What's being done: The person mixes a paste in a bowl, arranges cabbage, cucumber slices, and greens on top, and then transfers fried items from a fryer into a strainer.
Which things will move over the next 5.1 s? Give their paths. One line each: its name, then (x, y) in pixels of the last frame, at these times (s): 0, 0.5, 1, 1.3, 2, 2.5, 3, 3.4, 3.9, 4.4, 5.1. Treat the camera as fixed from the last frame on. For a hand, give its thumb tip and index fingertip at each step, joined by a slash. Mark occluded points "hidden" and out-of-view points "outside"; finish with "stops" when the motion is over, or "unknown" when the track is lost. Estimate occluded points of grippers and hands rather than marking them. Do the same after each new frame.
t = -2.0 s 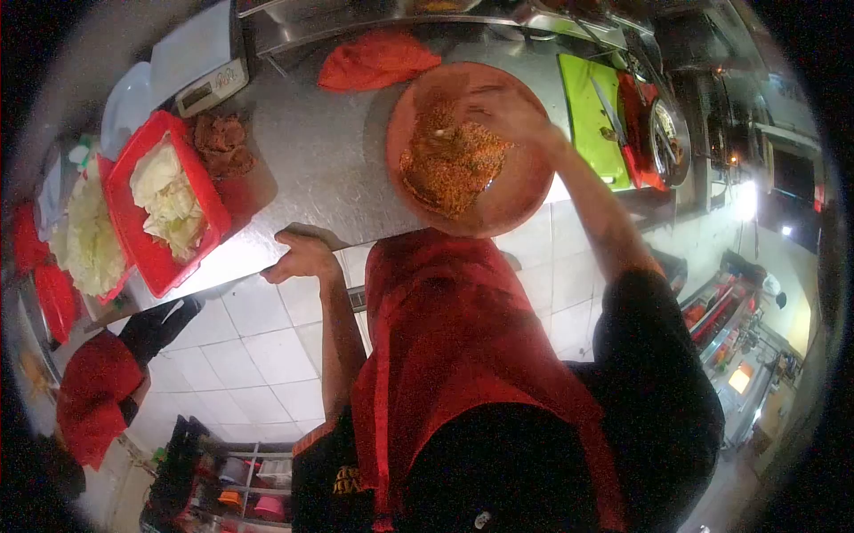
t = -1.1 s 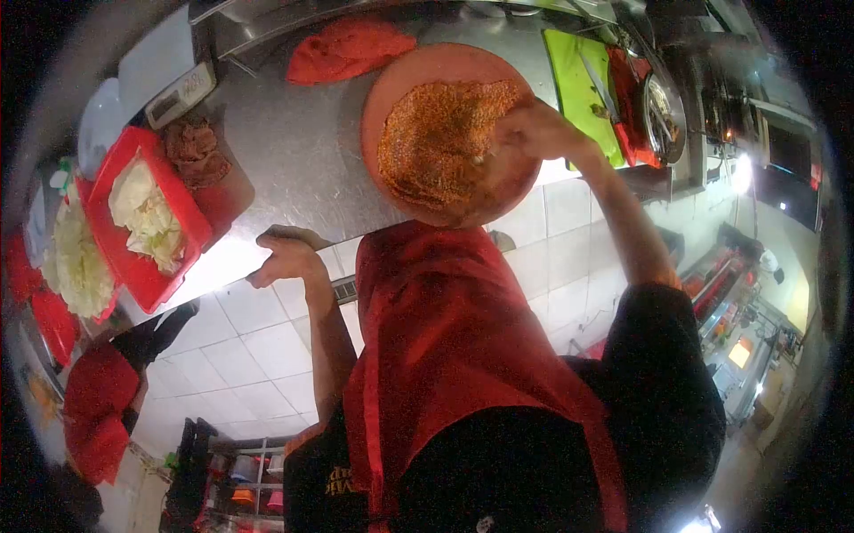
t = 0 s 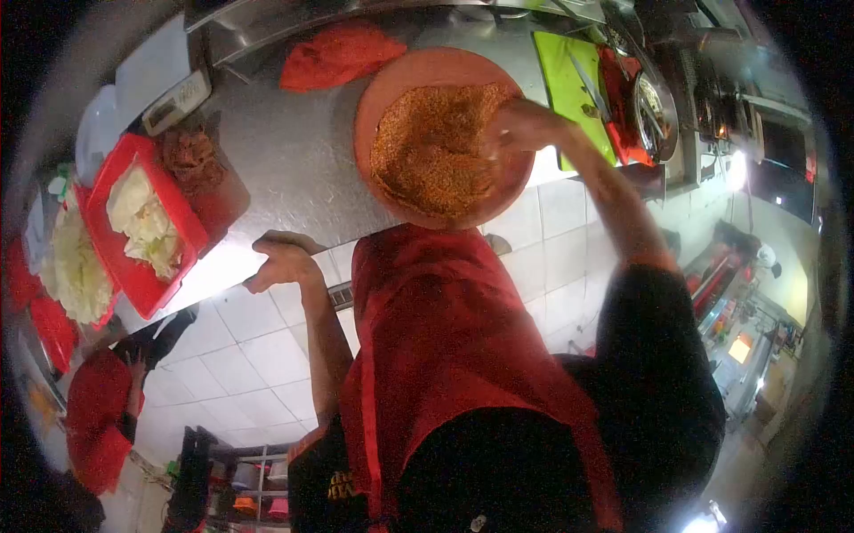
metal spoon: (491, 151) (498, 159) (456, 125) (511, 153) (524, 159) (515, 144) (535, 153) (530, 158) (499, 168) (533, 153) (533, 131)
left hand: (255, 237)/(250, 267) (255, 242)/(245, 271) (254, 239)/(246, 271) (255, 239)/(249, 271) (253, 246)/(247, 273) (247, 251)/(248, 258) (246, 260)/(249, 262) (254, 247)/(249, 266) stops
right hand: (495, 141)/(492, 137) (510, 141)/(499, 141) (480, 117)/(472, 113) (519, 131)/(511, 128) (551, 154)/(545, 150) (541, 131)/(533, 126) (564, 144)/(558, 142) (561, 164)/(551, 161) (522, 178)/(516, 171) (560, 164)/(554, 157) (551, 143)/(548, 139)

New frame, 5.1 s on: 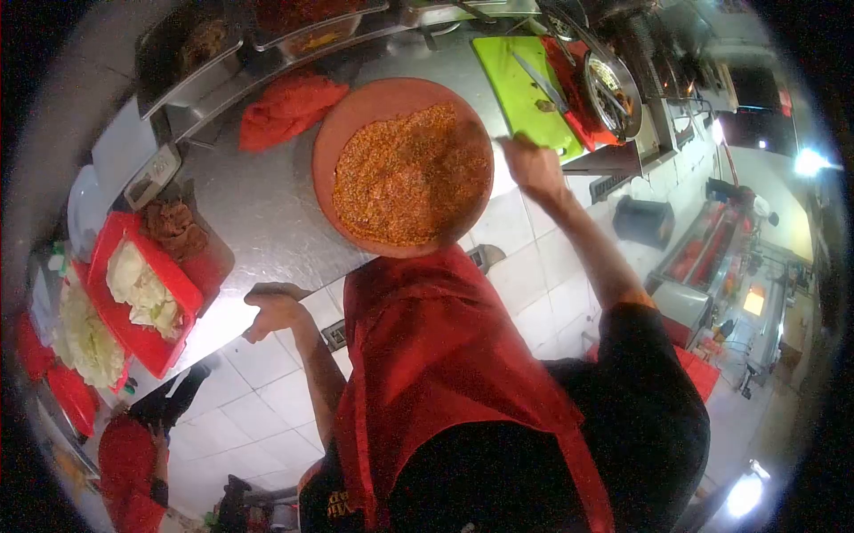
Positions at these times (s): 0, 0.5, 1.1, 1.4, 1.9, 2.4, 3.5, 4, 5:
metal spoon: (483, 143) (468, 133) (372, 184) (373, 192) (443, 139) (435, 122) (379, 172) (466, 120) (463, 231)
right hand: (503, 150)/(500, 146) (498, 135)/(495, 133) (400, 193)/(397, 183) (396, 213)/(390, 206) (464, 159)/(462, 153) (464, 142)/(459, 130) (407, 196)/(401, 186) (485, 140)/(480, 131) (492, 238)/(485, 235)

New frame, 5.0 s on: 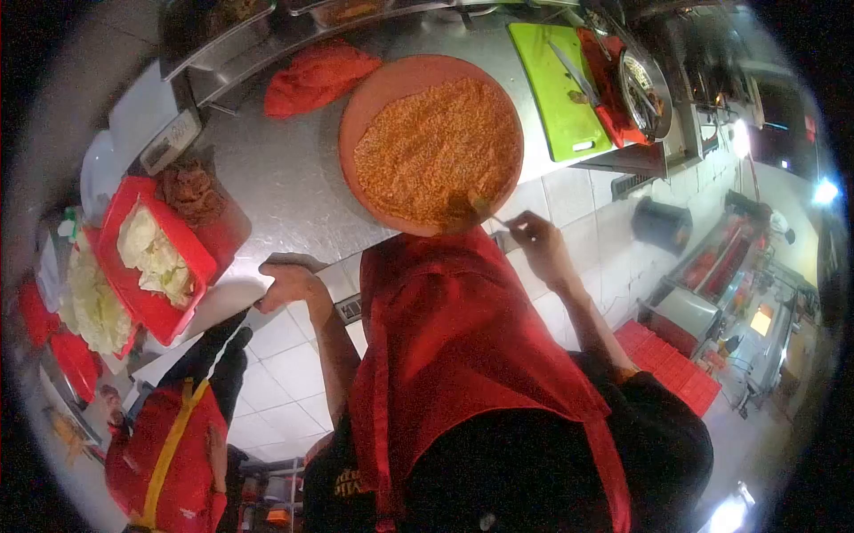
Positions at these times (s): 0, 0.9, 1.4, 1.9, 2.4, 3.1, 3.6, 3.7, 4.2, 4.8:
yellow and white basket of cabbage: hidden hidden hidden hidden (666, 136) (595, 133) stops
white cabbage leaf piece: hidden hidden hidden hidden (619, 191) (547, 149) (515, 135) (463, 130) (340, 142) (335, 148)
white cabbage leaf piece: hidden hidden hidden hidden hidden hidden (643, 72) (611, 70) (407, 98) (423, 90)
left hand: (258, 271)/(258, 290) (146, 141)/(109, 121) unknown
right hand: (518, 223)/(511, 221) outside unknown

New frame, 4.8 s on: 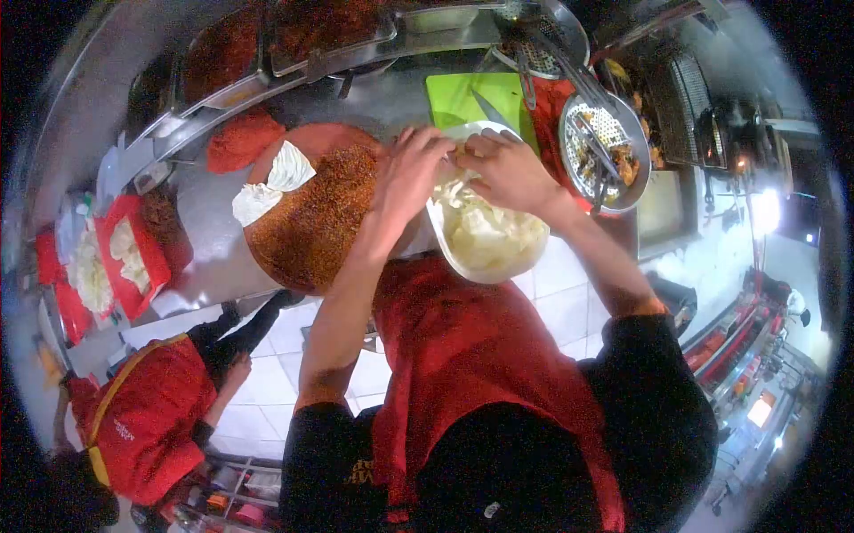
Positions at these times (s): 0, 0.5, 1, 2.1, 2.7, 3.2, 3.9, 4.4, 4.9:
white cabbage leaf piece: hidden (336, 143) (303, 156) (310, 161) (314, 168) (304, 154) (305, 152) (299, 159) (293, 164)
pale green cabbage leaf piece: hidden (436, 111) (322, 142) stops
small white cabbage leaf piece: hidden hidden hidden hidden (483, 145) (388, 155) (345, 150) (357, 144) (358, 140)
left hand: (434, 155)/(447, 138) (320, 162)/(304, 157) (288, 175)/(289, 160) (300, 179)/(307, 165) (298, 179)/(295, 166) (282, 159)/(282, 147) (284, 172)/(288, 152) (268, 176)/(269, 155) unknown
right hand: (474, 180)/(459, 157) (446, 114)/(449, 89) (326, 142)/(327, 122) (480, 173)/(478, 163) (481, 130)/(456, 121) (383, 157)/(371, 141) (353, 140)/(335, 137) (368, 145)/(348, 127) (525, 255)/(524, 243)

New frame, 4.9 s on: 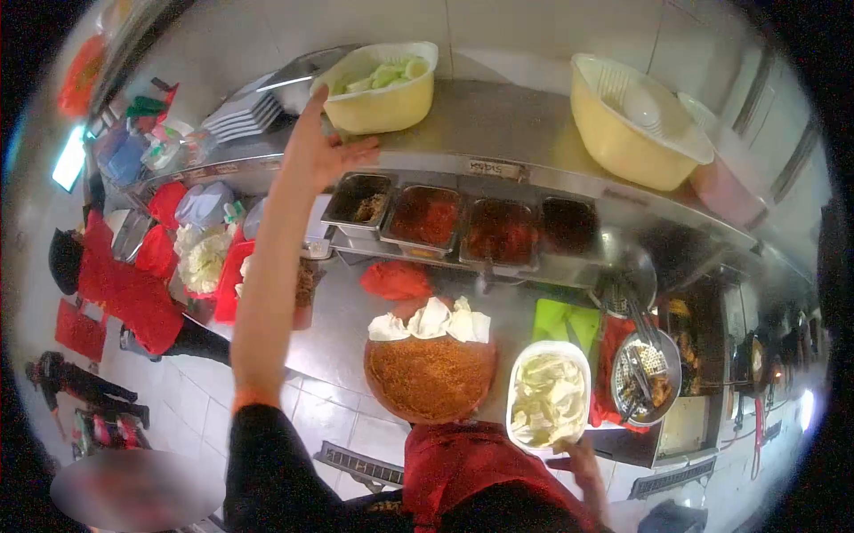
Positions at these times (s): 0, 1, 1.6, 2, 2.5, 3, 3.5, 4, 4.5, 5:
yellow and white basket of cabbage: (548, 397) (517, 130) (409, 147) (409, 147) (409, 147) (409, 147) hidden hidden hidden hidden
yellow and white basket of cucumber slices: (378, 88) (299, 286) (332, 350) (326, 349) stops
cucumber slice: hidden hidden hidden hidden hidden (346, 348) (369, 345) (393, 342) (416, 338) (413, 339)
left hand: (333, 95)/(334, 106) (266, 345)/(268, 331) (311, 382)/(306, 371) (309, 379)/(295, 367) (323, 362)/(321, 351) (319, 351)/(318, 338) (372, 331)/(378, 323) (389, 321)/(394, 315) (378, 330)/(381, 317) (386, 335)/(390, 325)
right hand: (561, 440)/(562, 434) (592, 173)/(582, 169) (327, 356)/(320, 349) (333, 354)/(323, 345) (336, 353)/(331, 344) (330, 343)/(326, 333) (419, 333)/(420, 316) (424, 333)/(426, 318) (410, 341)/(407, 325) (412, 341)/(408, 323)

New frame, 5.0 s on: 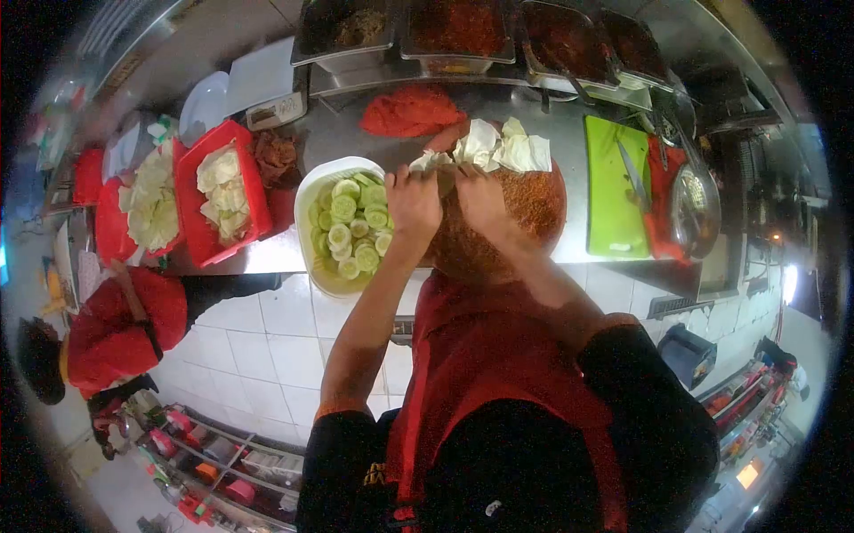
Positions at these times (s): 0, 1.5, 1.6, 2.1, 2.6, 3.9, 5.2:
cucumber slice: hidden (474, 181) (471, 180) (494, 173) stops
cucumber slice: hidden hidden (426, 195) (444, 194) (493, 196) (511, 178) (511, 178)
cucumber slice: hidden hidden hidden hidden (503, 193) (536, 168) (532, 171)
left hand: (430, 187)/(430, 172) (376, 203)/(372, 191) (417, 192)/(414, 181) (437, 188)/(431, 181) (492, 194)/(488, 187) (497, 177)/(490, 164) (376, 230)/(360, 210)
right hand: (464, 185)/(452, 163) (481, 182)/(484, 170) (484, 182)/(485, 168) (507, 175)/(506, 161) (507, 196)/(509, 179) (535, 178)/(543, 157) (457, 202)/(463, 184)

